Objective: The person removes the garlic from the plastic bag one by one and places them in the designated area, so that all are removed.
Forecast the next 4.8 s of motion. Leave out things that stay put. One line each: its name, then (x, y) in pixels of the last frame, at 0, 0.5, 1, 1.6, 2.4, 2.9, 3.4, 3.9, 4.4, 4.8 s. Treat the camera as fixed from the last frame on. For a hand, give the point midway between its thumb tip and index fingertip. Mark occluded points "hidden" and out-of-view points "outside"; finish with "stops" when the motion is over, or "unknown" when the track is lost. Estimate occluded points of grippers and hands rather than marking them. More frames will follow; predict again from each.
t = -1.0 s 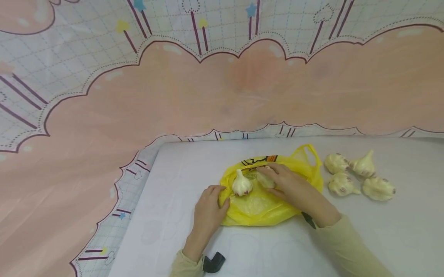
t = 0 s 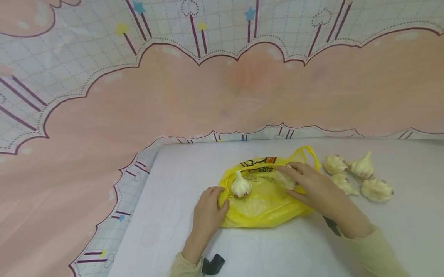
white garlic bulb with purple marks: (286, 178) (298, 180) (310, 180) (322, 179) (332, 188) (333, 191) (335, 193) (335, 194) stops
right hand: (277, 180) (289, 181) (301, 180) (311, 179) (317, 187) (318, 191) (327, 195) (327, 196) (329, 199) (324, 198)

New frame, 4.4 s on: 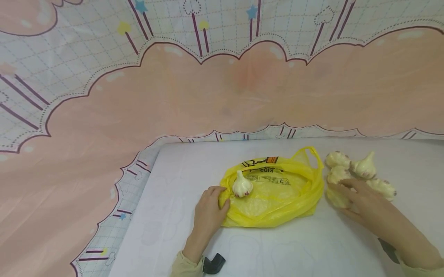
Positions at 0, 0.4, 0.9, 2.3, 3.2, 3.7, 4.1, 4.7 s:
right hand: (330, 199) (326, 198) (332, 199) (318, 189) (295, 187) (279, 186) (264, 189) (251, 189)

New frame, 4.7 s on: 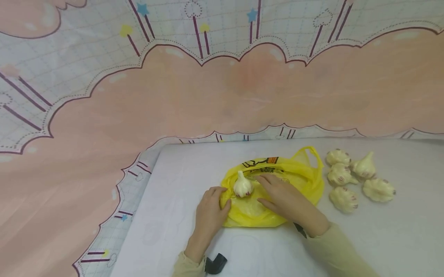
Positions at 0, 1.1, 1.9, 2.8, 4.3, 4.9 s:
white garlic bulb with pointed stem: (243, 186) (241, 184) (243, 183) (257, 185) (306, 178) (326, 179)
right hand: (251, 189) (235, 181) (239, 181) (253, 183) (302, 180) (321, 179)

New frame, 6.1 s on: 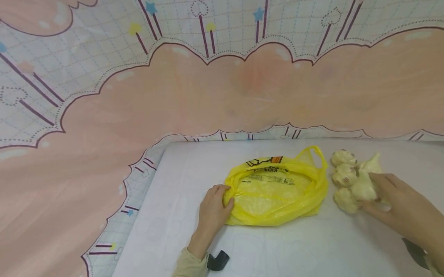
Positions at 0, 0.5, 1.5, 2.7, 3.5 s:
white garlic bulb with pointed stem: (364, 188) (376, 195) (375, 205) stops
right hand: (356, 191) (371, 197) (371, 205) (364, 200) (346, 186)

